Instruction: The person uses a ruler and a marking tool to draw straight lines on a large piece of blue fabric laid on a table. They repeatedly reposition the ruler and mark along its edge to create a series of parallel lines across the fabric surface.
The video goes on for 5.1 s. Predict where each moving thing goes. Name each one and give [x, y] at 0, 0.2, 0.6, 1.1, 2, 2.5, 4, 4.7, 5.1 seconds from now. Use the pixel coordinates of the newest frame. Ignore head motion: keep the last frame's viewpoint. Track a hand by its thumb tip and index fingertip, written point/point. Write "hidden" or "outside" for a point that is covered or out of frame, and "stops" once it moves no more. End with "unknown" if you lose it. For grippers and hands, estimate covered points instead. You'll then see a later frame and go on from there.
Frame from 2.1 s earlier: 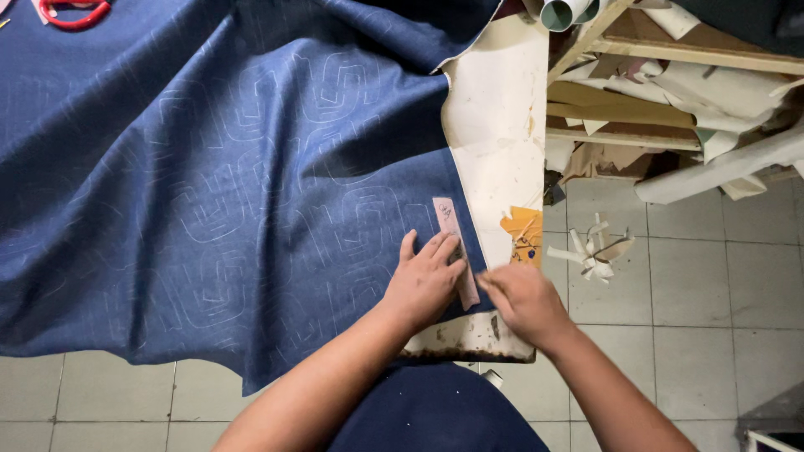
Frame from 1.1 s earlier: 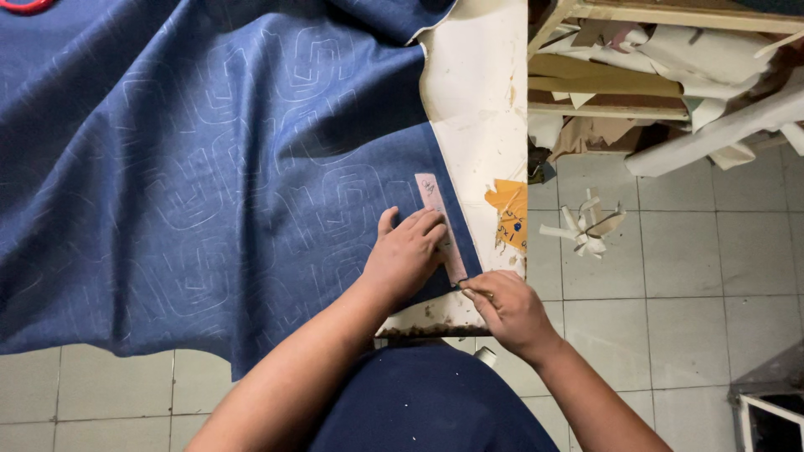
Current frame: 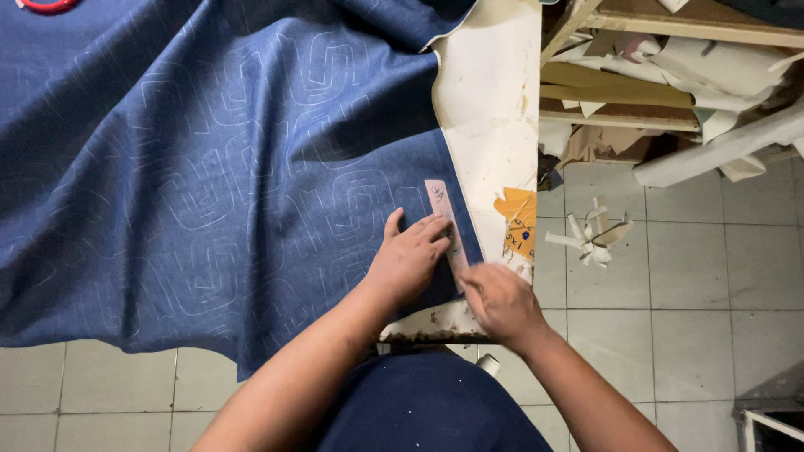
pink ruler template strip: [450, 236] [449, 233] [446, 228] [449, 235] [447, 233] [445, 233] [420, 164] stops
thin marking tool: [465, 279] [486, 274] [449, 236] [462, 213] [462, 233] [461, 251] [440, 192] hidden hidden
left hand: [431, 251]/[446, 243] [449, 262]/[450, 247] [462, 283]/[459, 271] [447, 271]/[450, 248] [446, 270]/[440, 255] [447, 269]/[440, 254] [393, 225]/[399, 210] [419, 214]/[411, 168] [419, 216]/[411, 170]
right hand: [463, 284]/[463, 278] [487, 283]/[483, 278] [449, 242]/[450, 241] [466, 216]/[464, 210] [463, 237]/[462, 234] [467, 253]/[464, 247] [423, 195]/[434, 193] [439, 199]/[438, 173] [436, 219]/[433, 180]

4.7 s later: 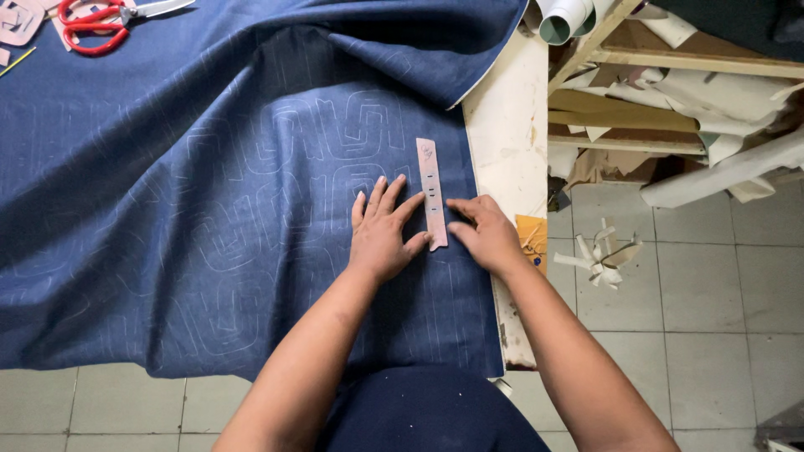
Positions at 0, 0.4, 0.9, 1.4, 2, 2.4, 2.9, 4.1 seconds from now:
thin marking tool: hidden hidden hidden hidden [446, 180] [427, 191] [424, 138] [461, 240]
left hand: [429, 238]/[421, 193] [429, 240]/[421, 195] [426, 236]/[420, 195] [426, 236]/[420, 194] [445, 232]/[433, 201] [445, 235]/[435, 205] [447, 240]/[444, 212] [435, 234]/[436, 197]
right hand: [449, 224]/[447, 198] [445, 243]/[443, 204] [445, 242]/[441, 205] [443, 242]/[440, 204] [448, 183]/[446, 178] [422, 193]/[426, 194] [422, 136]/[423, 136] [462, 244]/[461, 237]

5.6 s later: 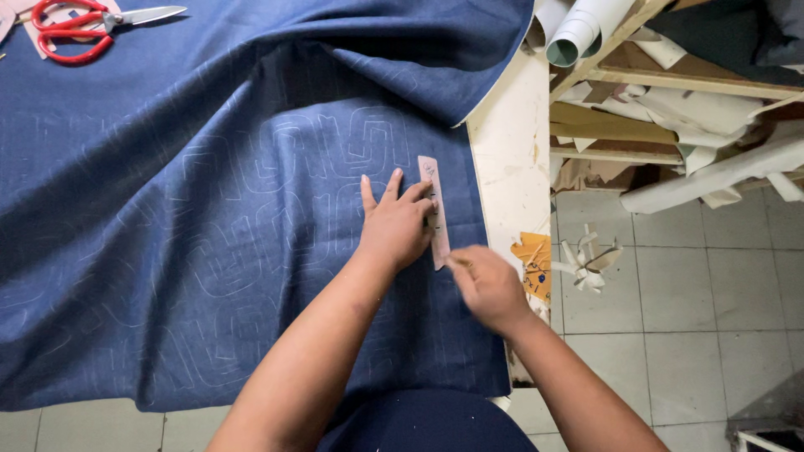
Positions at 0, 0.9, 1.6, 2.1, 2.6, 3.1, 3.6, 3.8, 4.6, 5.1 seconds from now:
pink ruler template strip: [435, 212] [435, 212] [435, 212] [455, 211] stops
thin marking tool: [450, 260] [448, 211] [458, 190] [482, 238] [487, 242] [486, 242] [486, 242] [483, 206] [467, 200] [457, 196]
left hand: [428, 228]/[435, 206] [427, 234]/[425, 216] [428, 234]/[426, 214] [451, 252]/[450, 207] [456, 248]/[454, 208] [458, 260]/[453, 206] [458, 259]/[453, 209] [457, 259]/[457, 215] [457, 260]/[457, 211] [465, 251]/[451, 209]
right hand: [453, 263]/[451, 257] [455, 210]/[451, 206] [465, 187]/[457, 186] [472, 249]/[466, 221] [472, 263]/[467, 220] [471, 264]/[467, 224] [471, 258]/[466, 225] [493, 208]/[481, 205] [470, 240]/[464, 204] [461, 198]/[459, 193]

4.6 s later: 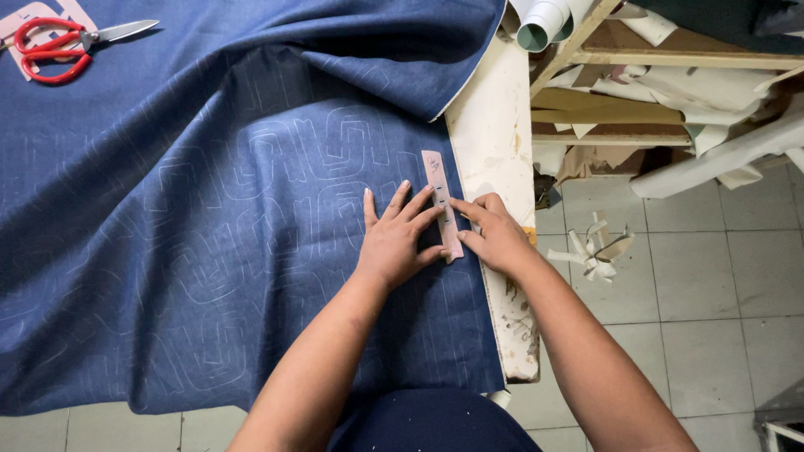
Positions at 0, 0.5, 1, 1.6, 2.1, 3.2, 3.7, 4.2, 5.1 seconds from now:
thin marking tool: [452, 194] [442, 190] [431, 161] [436, 143] [465, 211] [461, 266] [458, 252] [458, 235] [461, 223]
left hand: [445, 255]/[442, 206] [455, 245]/[440, 204] [457, 242]/[453, 227] [457, 251]/[453, 222] [451, 247]/[452, 214] [449, 248]/[443, 200] [440, 224]/[442, 201] [456, 260]/[435, 189] [452, 264]/[438, 200]
right hand: [459, 234]/[452, 198] [445, 192]/[444, 187] [428, 167]/[431, 164] [436, 142]/[435, 140] [466, 213]/[469, 212] [468, 272]/[464, 265] [458, 259]/[456, 251] [458, 235]/[457, 232] [468, 222]/[466, 219]

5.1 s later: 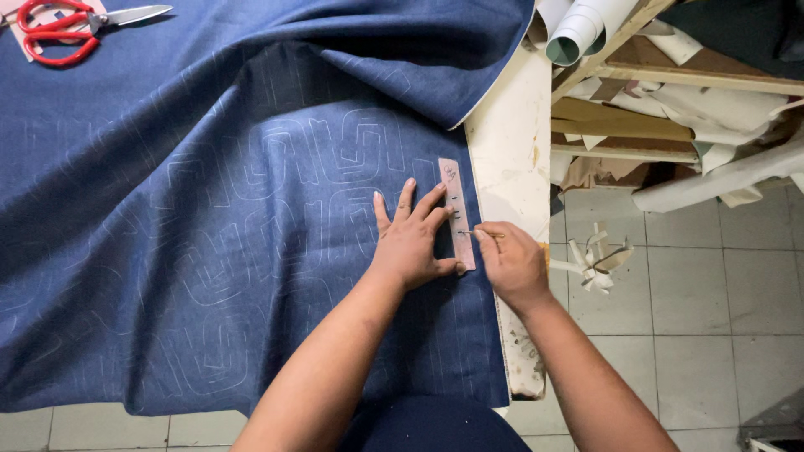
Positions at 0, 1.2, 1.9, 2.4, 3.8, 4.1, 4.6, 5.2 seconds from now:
pink ruler template strip: [457, 215] [457, 215] [455, 214] [460, 289] hidden [438, 439] [470, 283] [461, 253]
thin marking tool: [472, 232] [463, 210] [468, 208] [475, 316] hidden hidden hidden hidden
large blue fabric: [256, 213] [256, 213] [256, 213] [249, 238] [243, 221] [251, 216] stops
left hand: [460, 273]/[450, 208] [461, 272]/[447, 208] [457, 271]/[444, 198] [460, 353]/[448, 277] [412, 373]/[419, 324] [403, 390]/[416, 345] [398, 347]/[394, 295] [387, 337]/[386, 299]
right hand: [480, 232]/[478, 228] [470, 211]/[468, 206] [472, 221]/[470, 202] [454, 330]/[482, 294] [436, 416]/[437, 413] outside/[476, 449] [469, 310]/[476, 296] [463, 280]/[475, 268]

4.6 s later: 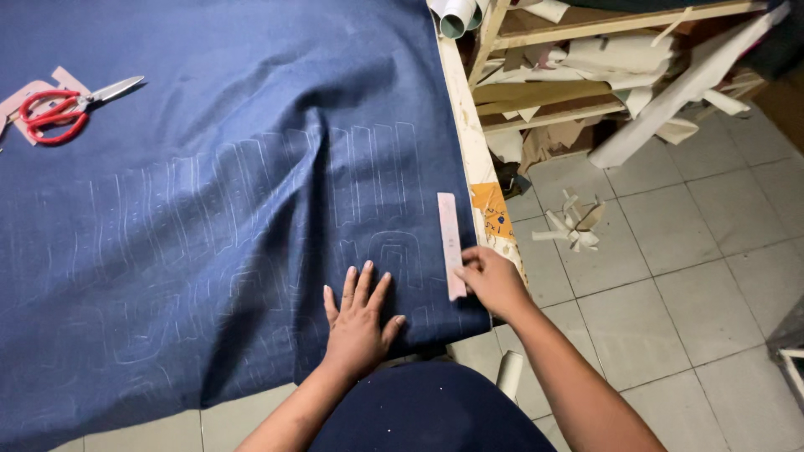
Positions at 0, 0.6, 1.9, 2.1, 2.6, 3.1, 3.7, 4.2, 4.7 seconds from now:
pink ruler template strip: [451, 246] [435, 223] stops
left hand: [403, 318]/[386, 273] [391, 312]/[381, 279] [433, 263]/[428, 221] unknown
right hand: [457, 269]/[460, 258] [443, 245]/[452, 234] [449, 261]/[441, 219] [451, 263]/[442, 221] stops

